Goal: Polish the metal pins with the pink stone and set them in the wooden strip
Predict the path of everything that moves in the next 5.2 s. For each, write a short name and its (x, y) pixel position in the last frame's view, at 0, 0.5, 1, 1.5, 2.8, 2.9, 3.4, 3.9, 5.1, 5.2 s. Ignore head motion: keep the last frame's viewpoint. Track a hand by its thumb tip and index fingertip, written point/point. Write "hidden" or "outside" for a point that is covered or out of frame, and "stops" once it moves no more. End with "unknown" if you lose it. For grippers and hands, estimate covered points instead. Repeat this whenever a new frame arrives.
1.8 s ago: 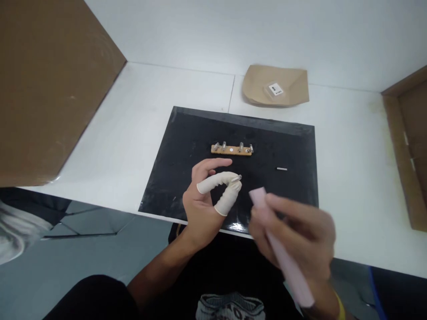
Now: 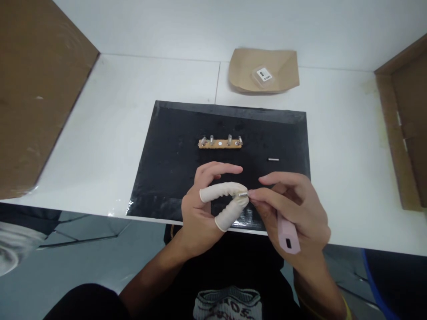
pink polishing stone: (286, 228) (289, 227) (296, 231) (302, 236) (299, 236) (299, 236) (298, 240) (304, 231) (332, 213) (328, 212)
small metal pin: (246, 193) (248, 193) (249, 192) (252, 195) (252, 195) (252, 196) (254, 200) (255, 198) (256, 190) (256, 188)
left hand: (246, 196)/(248, 193) (248, 196)/(250, 194) (251, 198)/(251, 197) (253, 201)/(254, 199) (255, 202)/(254, 202) (255, 203)/(255, 202) (258, 208)/(258, 206) (258, 205)/(257, 204) (259, 195)/(257, 197) (259, 193)/(257, 196)
right hand: (256, 195)/(250, 194) (261, 194)/(255, 193) (261, 196)/(257, 190) (262, 198)/(260, 196) (262, 198)/(258, 196) (262, 199)/(257, 197) (261, 202)/(258, 202) (269, 196)/(266, 195) (281, 206)/(290, 199) (283, 200)/(290, 206)

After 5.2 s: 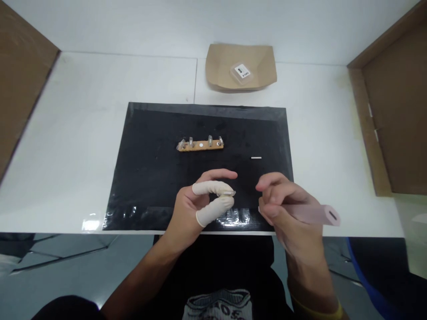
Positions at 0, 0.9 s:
pink polishing stone: (302, 213) (291, 202)
right hand: (260, 203)/(267, 208) (293, 176)/(258, 194)

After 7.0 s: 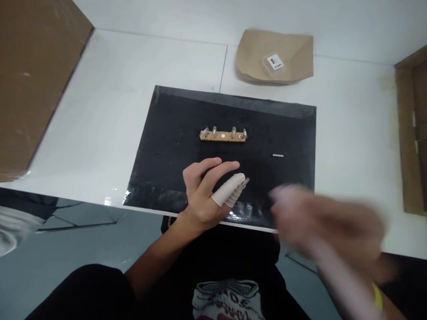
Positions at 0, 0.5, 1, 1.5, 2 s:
small metal pin: (247, 180) (242, 179) (226, 154) (224, 133) (226, 133)
left hand: (239, 181)/(243, 180) (237, 179)/(239, 178) (225, 157)/(225, 156) (220, 137)/(221, 135) (221, 133)/(222, 135)

